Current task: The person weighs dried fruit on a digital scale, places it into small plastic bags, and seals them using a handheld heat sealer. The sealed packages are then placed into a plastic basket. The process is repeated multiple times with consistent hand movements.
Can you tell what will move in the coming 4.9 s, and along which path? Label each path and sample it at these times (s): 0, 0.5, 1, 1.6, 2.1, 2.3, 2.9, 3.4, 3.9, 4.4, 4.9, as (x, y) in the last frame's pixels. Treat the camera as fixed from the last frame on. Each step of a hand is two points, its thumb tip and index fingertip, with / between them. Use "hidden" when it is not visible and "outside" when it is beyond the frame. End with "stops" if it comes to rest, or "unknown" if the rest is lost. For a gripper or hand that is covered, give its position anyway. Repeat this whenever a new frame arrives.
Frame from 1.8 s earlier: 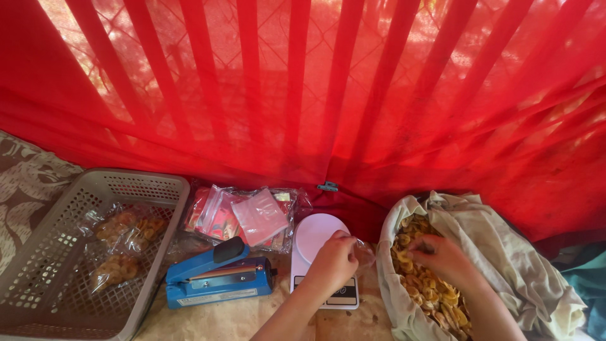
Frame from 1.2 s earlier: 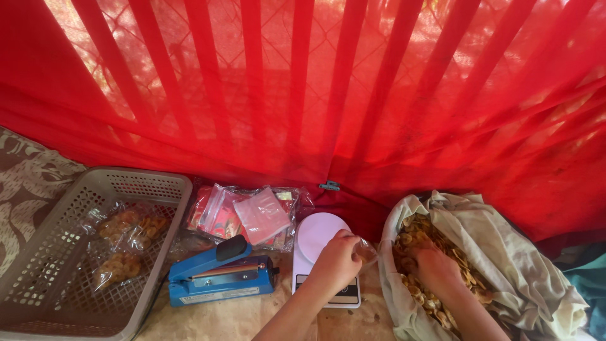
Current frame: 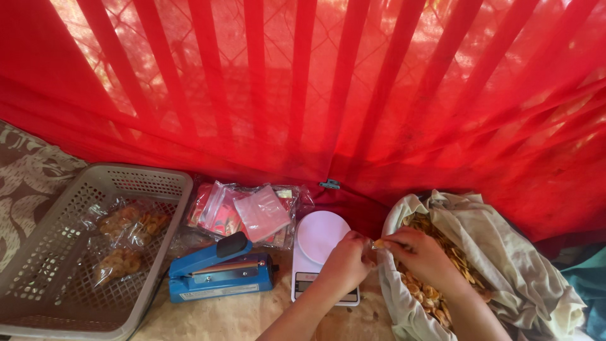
left hand: (366, 258)/(370, 242) (359, 255)/(363, 239) (352, 252)/(357, 238) (365, 258)/(366, 244) (356, 253)/(360, 238) (360, 255)/(364, 240) (358, 253)/(362, 237) (368, 257)/(372, 242) (360, 255)/(363, 238) (364, 258)/(366, 241) (359, 255)/(364, 239)
right hand: (387, 245)/(384, 242) (430, 274)/(415, 265) (427, 279)/(414, 269) (389, 247)/(389, 241) (412, 265)/(409, 256) (408, 253)/(410, 249) (423, 269)/(420, 259) (394, 243)/(392, 238) (420, 256)/(409, 242) (387, 240)/(381, 238) (389, 238)/(386, 229)

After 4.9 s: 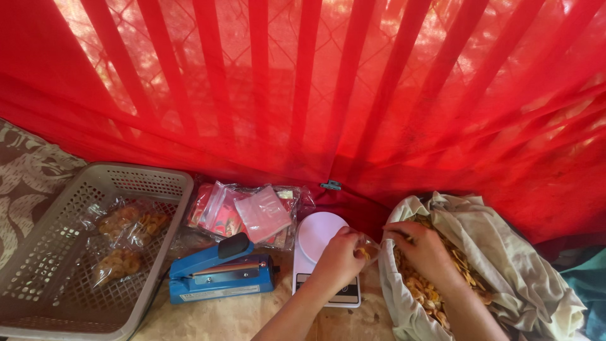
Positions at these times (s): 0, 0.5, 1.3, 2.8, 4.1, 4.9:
small clear plastic bag: (366, 249) (366, 249) (372, 252) (372, 249) (365, 246) (338, 246)
left hand: (359, 252)/(364, 237) (358, 252)/(361, 236) (367, 255)/(371, 239) (365, 256)/(367, 238) (357, 246)/(359, 231) (325, 250)/(333, 238)
right hand: (390, 236)/(387, 227) (410, 258)/(410, 253) (402, 245)/(400, 241) (409, 244)/(407, 237) (399, 240)/(399, 239) (352, 237)/(348, 235)

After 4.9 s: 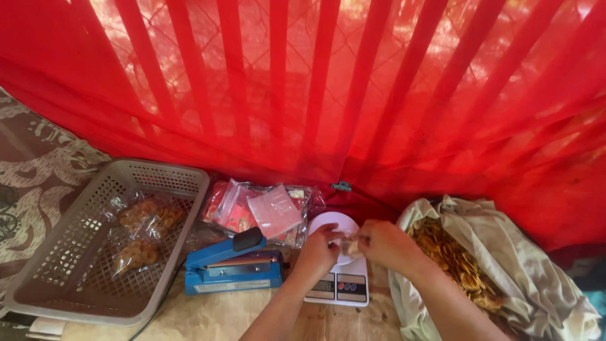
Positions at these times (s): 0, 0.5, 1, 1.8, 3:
small clear plastic bag: (347, 246) (355, 240) (378, 243) (375, 245) (357, 243)
left hand: (334, 249)/(343, 238) (353, 234)/(353, 224) (367, 243)/(371, 230) (363, 246)/(368, 232) (350, 240)/(357, 228)
right hand: (362, 237)/(358, 235) (419, 275)/(419, 267) (421, 252)/(418, 254) (412, 261)/(406, 249) (364, 229)/(357, 216)

